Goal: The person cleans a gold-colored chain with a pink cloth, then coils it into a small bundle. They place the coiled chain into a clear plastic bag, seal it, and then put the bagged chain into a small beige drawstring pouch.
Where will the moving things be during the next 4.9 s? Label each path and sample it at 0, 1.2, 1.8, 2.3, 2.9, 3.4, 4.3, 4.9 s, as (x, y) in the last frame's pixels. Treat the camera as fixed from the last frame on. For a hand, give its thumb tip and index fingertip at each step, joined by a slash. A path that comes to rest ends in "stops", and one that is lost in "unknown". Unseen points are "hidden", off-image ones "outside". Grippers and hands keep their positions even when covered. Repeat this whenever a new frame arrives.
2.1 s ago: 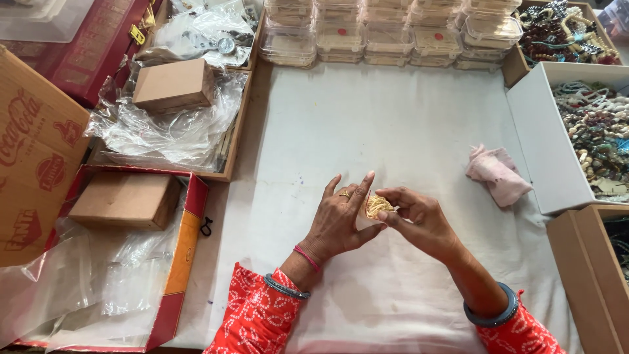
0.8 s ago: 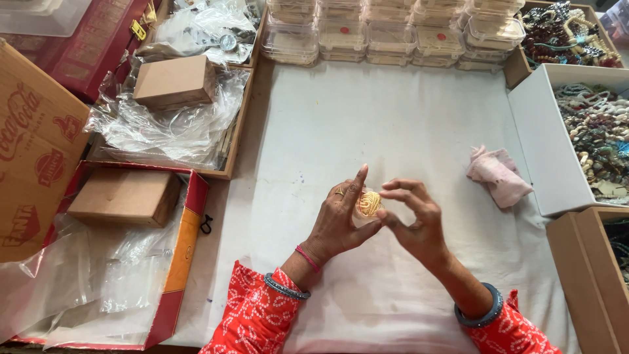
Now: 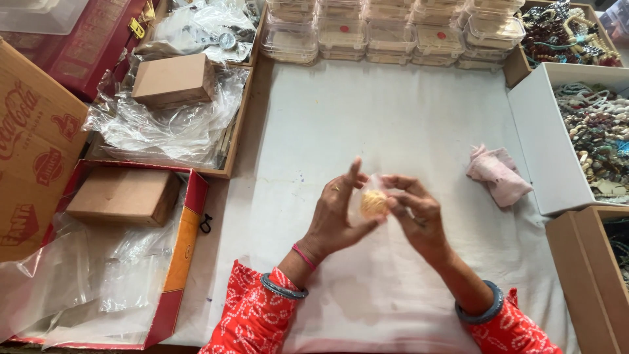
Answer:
coiled gold chain: (374, 204) (409, 190) (384, 208) (380, 206) (370, 198) (380, 189) (397, 185) (397, 185)
small clear zip bag: (374, 198) (412, 180) (388, 195) (385, 196) (377, 193) (390, 184) (401, 178) (403, 181)
left hand: (382, 217)/(359, 158) (360, 204)/(366, 175) (373, 206)/(372, 190) (360, 189)/(366, 192) (360, 190)/(366, 193) (348, 186)/(347, 172) (381, 219)/(380, 187) (381, 223)/(383, 188)
right hand: (388, 202)/(380, 194) (428, 179)/(430, 177) (412, 182)/(410, 180) (401, 183)/(402, 186) (397, 186)/(394, 181) (409, 182)/(417, 163) (423, 169)/(429, 155) (424, 180)/(417, 160)

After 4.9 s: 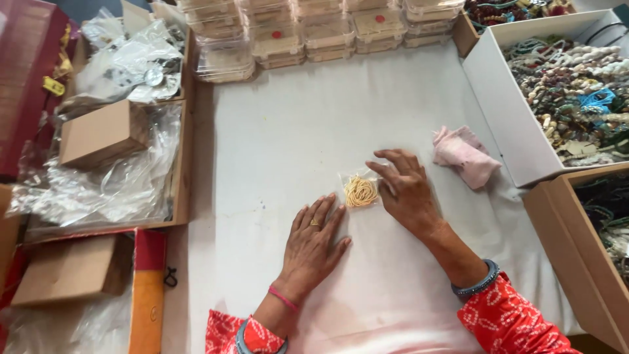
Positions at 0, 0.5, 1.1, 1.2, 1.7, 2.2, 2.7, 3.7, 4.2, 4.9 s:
beige drawstring pouch: hidden hidden outside outside outside outside (232, 224) (299, 213) (298, 215) (342, 220)
left hand: (347, 240)/(341, 203) (347, 244)/(339, 211) outside/(75, 351) outside outside outside (142, 210)/(181, 209) (343, 197)/(327, 199) (336, 198)/(328, 203) (335, 214)/(329, 213)
right hand: (383, 184)/(371, 165) (387, 174)/(388, 160) (372, 183)/(374, 164) (375, 183)/(378, 166) (380, 182)/(381, 165) (377, 187)/(378, 171) (372, 203)/(372, 187) (372, 198)/(369, 190) (370, 202)/(366, 194) (360, 217)/(356, 204)

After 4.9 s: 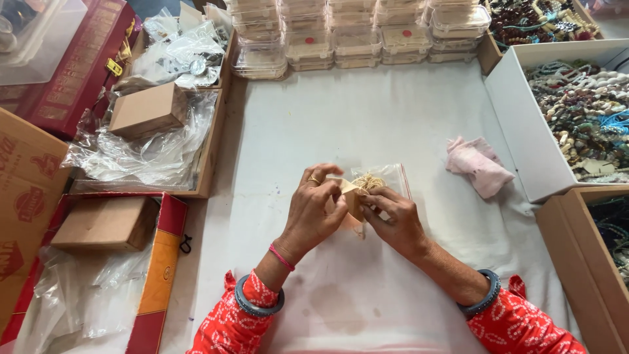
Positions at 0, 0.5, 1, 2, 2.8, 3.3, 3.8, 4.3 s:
coiled gold chain: (370, 183) (370, 183) (370, 183) (399, 178) (391, 174) (395, 173) (418, 180) (412, 180)
small clear zip bag: (383, 179) (383, 179) (383, 179) (402, 175) (394, 173) (398, 171) (422, 172) (411, 178)
left hand: (340, 197)/(335, 196) (368, 246)/(359, 168) (359, 225)/(341, 158) (356, 216)/(328, 156) (359, 219)/(331, 158) stops
right hand: (364, 207)/(361, 194) (370, 204)/(362, 196) (395, 177)/(398, 166) (415, 164)/(415, 154) (403, 172)/(403, 162) (420, 166)/(417, 157) (425, 168)/(443, 136) (418, 164)/(420, 155)

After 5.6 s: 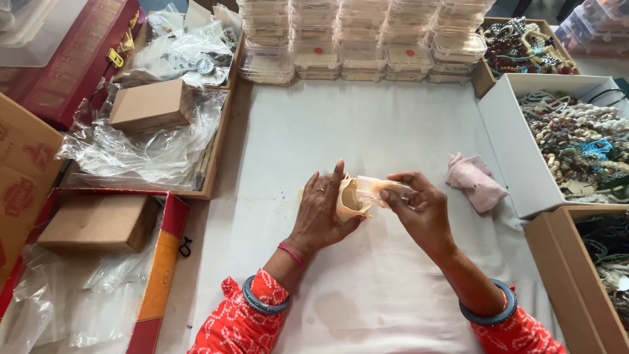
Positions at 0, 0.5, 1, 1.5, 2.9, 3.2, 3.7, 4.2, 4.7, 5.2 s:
small clear zip bag: (379, 191) (365, 192) hidden hidden hidden hidden hidden hidden hidden hidden
left hand: (364, 218)/(337, 160) (364, 219)/(343, 162) (368, 222)/(352, 164) (377, 213)/(346, 214) (372, 220)/(365, 224) (367, 212)/(360, 208) (346, 189)/(345, 180) (355, 201)/(350, 185) (353, 199)/(349, 183) (349, 196)/(345, 182)
right hand: (385, 194)/(387, 180) (364, 198)/(371, 183) (361, 198)/(361, 193) (369, 195)/(371, 193) (367, 210)/(365, 205) (368, 206)/(368, 209) (372, 205)/(372, 202) (369, 206)/(368, 200) (367, 203)/(368, 180) (372, 200)/(367, 186)

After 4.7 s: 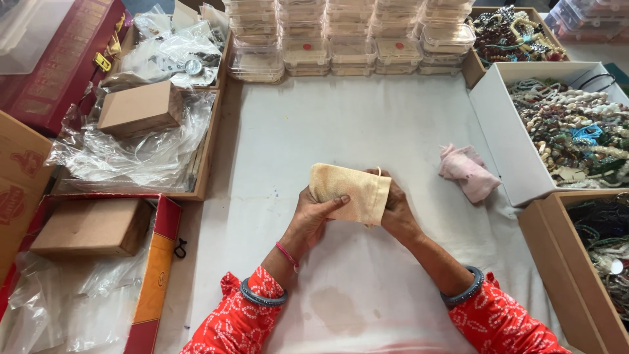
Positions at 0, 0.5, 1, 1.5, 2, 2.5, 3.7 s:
beige drawstring pouch: (349, 194) (344, 193) (346, 184) (370, 203) (362, 201) (356, 212) (416, 163)
left hand: (346, 197)/(341, 182) (341, 194)/(338, 180) (332, 183)/(328, 172) (360, 205)/(347, 167) (351, 194)/(352, 190) (331, 200)/(343, 193) (324, 189)/(319, 173)
right hand: (360, 201)/(361, 178) (365, 197)/(360, 183) (378, 182)/(377, 169) (391, 196)/(388, 180) (371, 194)/(369, 183) (380, 199)/(372, 193) (428, 163)/(435, 146)

